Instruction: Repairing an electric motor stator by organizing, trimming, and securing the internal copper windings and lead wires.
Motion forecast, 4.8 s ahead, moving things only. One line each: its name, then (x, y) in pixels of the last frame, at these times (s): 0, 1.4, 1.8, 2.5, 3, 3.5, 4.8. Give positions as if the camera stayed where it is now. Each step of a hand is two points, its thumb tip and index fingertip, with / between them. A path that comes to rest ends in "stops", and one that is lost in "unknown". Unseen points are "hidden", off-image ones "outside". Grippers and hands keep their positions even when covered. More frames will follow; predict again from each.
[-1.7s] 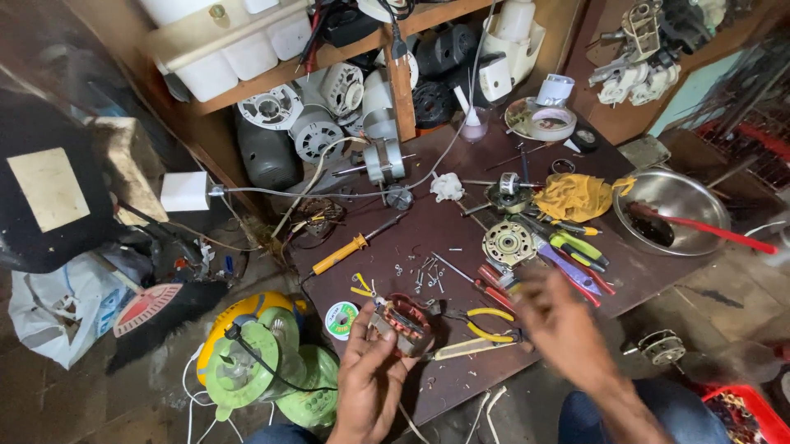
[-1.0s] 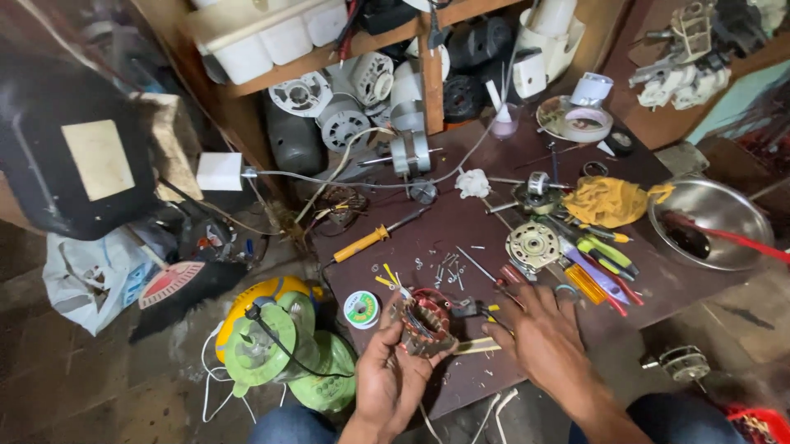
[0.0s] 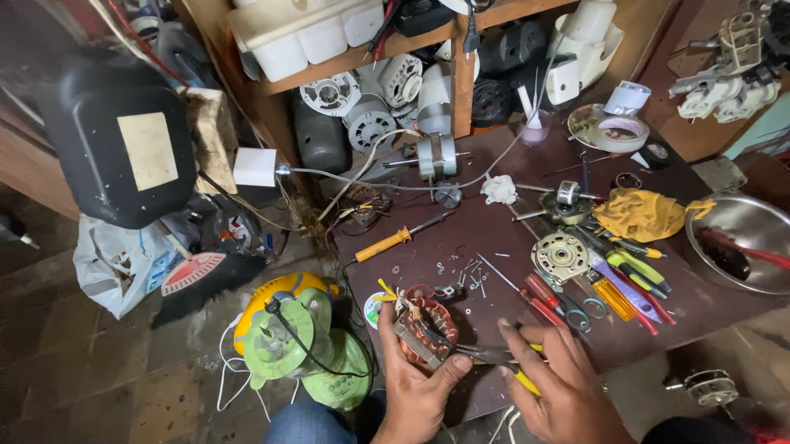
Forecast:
copper-wound motor stator: (426, 328) (424, 329) (424, 329) (416, 339) (435, 332) (442, 336) (441, 341)
yellow-handled pliers: (509, 360) (500, 361) (501, 363) (492, 359) (514, 362) stops
left hand: (466, 357)/(390, 298) (458, 348)/(392, 302) (458, 345)/(390, 304) (450, 337)/(381, 310) (470, 355)/(419, 292) (475, 363)/(429, 295) (473, 355)/(438, 305)
right hand: (508, 370)/(503, 321) (508, 364)/(496, 330) (505, 365)/(494, 329) (491, 365)/(487, 331) (524, 361)/(504, 326) (532, 363)/(506, 326) (543, 359)/(513, 326)

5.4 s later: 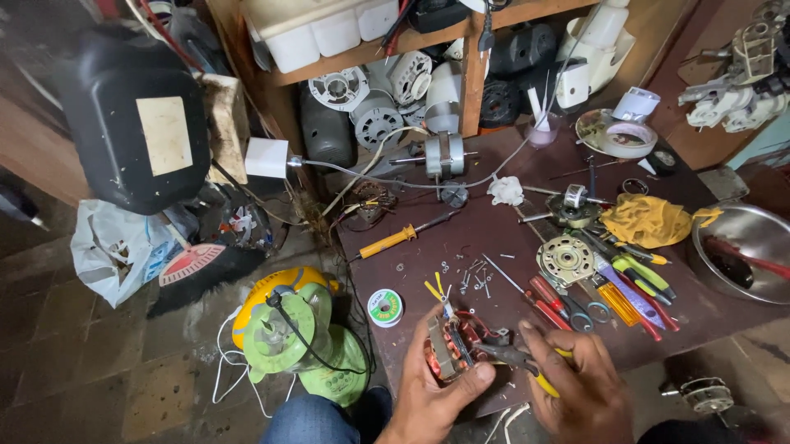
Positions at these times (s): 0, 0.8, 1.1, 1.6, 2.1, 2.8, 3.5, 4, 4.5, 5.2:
copper-wound motor stator: (453, 343) (451, 344) (450, 345) (441, 343) (475, 364) (482, 375) (483, 374) (482, 374) (484, 379) (480, 380)
yellow-handled pliers: (530, 364) (522, 368) (518, 369) (521, 368) (542, 391) (547, 405) (547, 415) (546, 418) (555, 420) (552, 430)
left hand: (486, 366)/(453, 303) (493, 371)/(441, 302) (491, 364)/(440, 300) (486, 362)/(423, 302) (527, 418)/(473, 305) (522, 435)/(476, 322) (521, 422)/(464, 318) (521, 422)/(467, 319) (520, 429)/(468, 321) (510, 409)/(488, 328)
right hand: (545, 351)/(525, 323) (529, 370)/(520, 332) (531, 366)/(516, 333) (538, 366)/(515, 321) (505, 382)/(500, 366) (549, 410)/(518, 390) (511, 396)/(513, 392) (513, 403)/(518, 394) (510, 416)/(514, 390) (529, 420)/(514, 397)

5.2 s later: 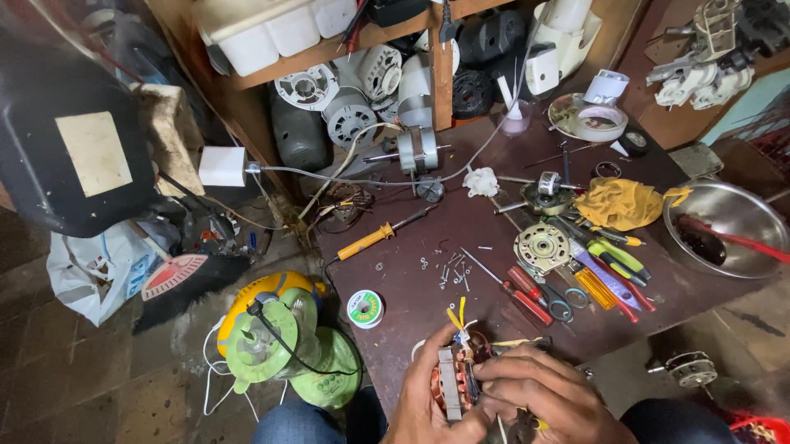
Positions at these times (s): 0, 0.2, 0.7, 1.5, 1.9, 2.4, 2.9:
yellow-handled pliers: (528, 424) (522, 423) (530, 422) (525, 414) (512, 416) (510, 417) (519, 421)
left hand: (487, 405)/(465, 324) (490, 396)/(464, 321) (483, 405)/(466, 323) (494, 400)/(464, 325) (487, 389)/(456, 317) (489, 396)/(454, 323) (491, 401)/(464, 319)
right hand: (505, 416)/(491, 393) (508, 432)/(487, 393) outside/(492, 393) (511, 403)/(491, 377) (499, 409)/(481, 376) (498, 416)/(475, 376) (516, 418)/(480, 389)

